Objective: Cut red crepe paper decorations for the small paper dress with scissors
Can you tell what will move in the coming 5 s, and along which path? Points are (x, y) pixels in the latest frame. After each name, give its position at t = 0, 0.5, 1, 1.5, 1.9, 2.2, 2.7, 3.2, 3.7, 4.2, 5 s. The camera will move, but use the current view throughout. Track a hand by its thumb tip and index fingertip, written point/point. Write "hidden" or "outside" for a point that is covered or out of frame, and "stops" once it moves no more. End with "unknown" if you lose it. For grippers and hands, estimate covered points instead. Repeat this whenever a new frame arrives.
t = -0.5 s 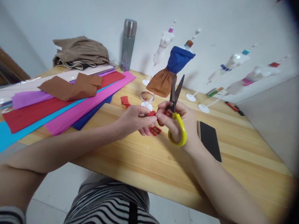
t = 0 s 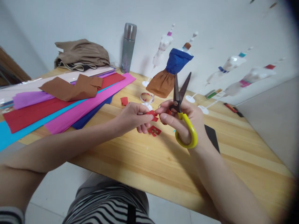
scissors with yellow and red handles: (173, 112) (173, 113) (174, 112) (174, 112) (174, 113) (175, 111) (173, 112) (172, 111) (171, 110) (146, 120) (158, 117)
small red crepe paper cutout: (153, 115) (154, 118) (155, 118) (155, 119) (155, 117) (155, 117) (155, 118) (153, 120) (150, 104) (142, 106) (142, 107)
left hand: (150, 119)/(149, 126) (153, 115)/(150, 124) (158, 112)/(151, 124) (155, 117)/(149, 125) (155, 117)/(151, 125) (152, 116)/(150, 124) (153, 116)/(151, 124) (151, 122)/(147, 127) (150, 105)/(145, 111) (142, 106)/(138, 112) (141, 108)/(139, 114)

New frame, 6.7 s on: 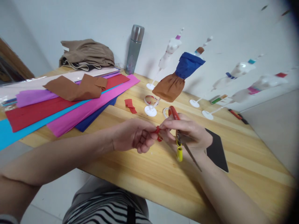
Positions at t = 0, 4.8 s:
small red crepe paper cutout: (156, 130) (156, 121)
left hand: (156, 129)/(155, 139) (154, 123)/(152, 126)

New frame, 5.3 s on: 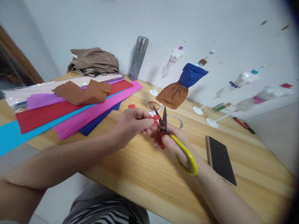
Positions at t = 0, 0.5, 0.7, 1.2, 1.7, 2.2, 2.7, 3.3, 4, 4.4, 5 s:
small red crepe paper cutout: (156, 119) (154, 124) (155, 124) (155, 124) (154, 125) (155, 123) (154, 122) (155, 120) stops
left hand: (154, 122)/(151, 126) (151, 125)/(150, 128) (151, 126)/(151, 129) (152, 125)/(150, 129) (151, 126)/(150, 132) (151, 124)/(150, 130) (151, 123)/(149, 129) (155, 121)/(154, 129) stops
right hand: (161, 136)/(151, 133) (155, 141)/(149, 136) (155, 141)/(149, 136) (151, 139)/(144, 133) (160, 141)/(148, 141) (155, 141)/(158, 146) (155, 139)/(147, 137) (158, 136)/(150, 137) (159, 134)/(151, 137) (159, 133)/(149, 133) (158, 132)/(150, 134)

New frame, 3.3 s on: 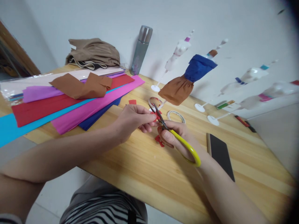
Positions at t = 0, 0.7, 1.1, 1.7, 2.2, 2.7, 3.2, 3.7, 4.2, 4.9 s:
left hand: (156, 116)/(156, 124) (159, 118)/(157, 123) (160, 119)/(157, 124) (157, 116)/(156, 122) (157, 117)/(153, 121) (157, 117)/(155, 122) (156, 117)/(152, 118) stops

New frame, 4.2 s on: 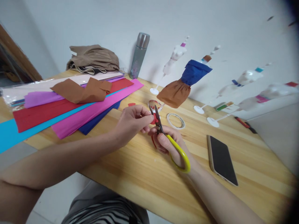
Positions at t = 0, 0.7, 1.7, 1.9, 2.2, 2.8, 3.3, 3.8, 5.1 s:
right hand: (157, 134)/(150, 136) (159, 132)/(152, 136) (159, 133)/(153, 139) (157, 133)/(152, 139) (158, 132)/(154, 140) (158, 132)/(155, 141) (157, 132)/(157, 142) (155, 132)/(155, 140) (159, 132)/(153, 140)

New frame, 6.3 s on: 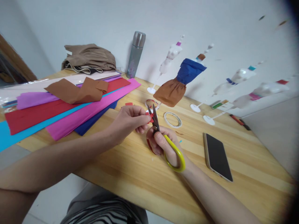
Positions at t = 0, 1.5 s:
left hand: (153, 120)/(144, 125) (149, 114)/(142, 119)

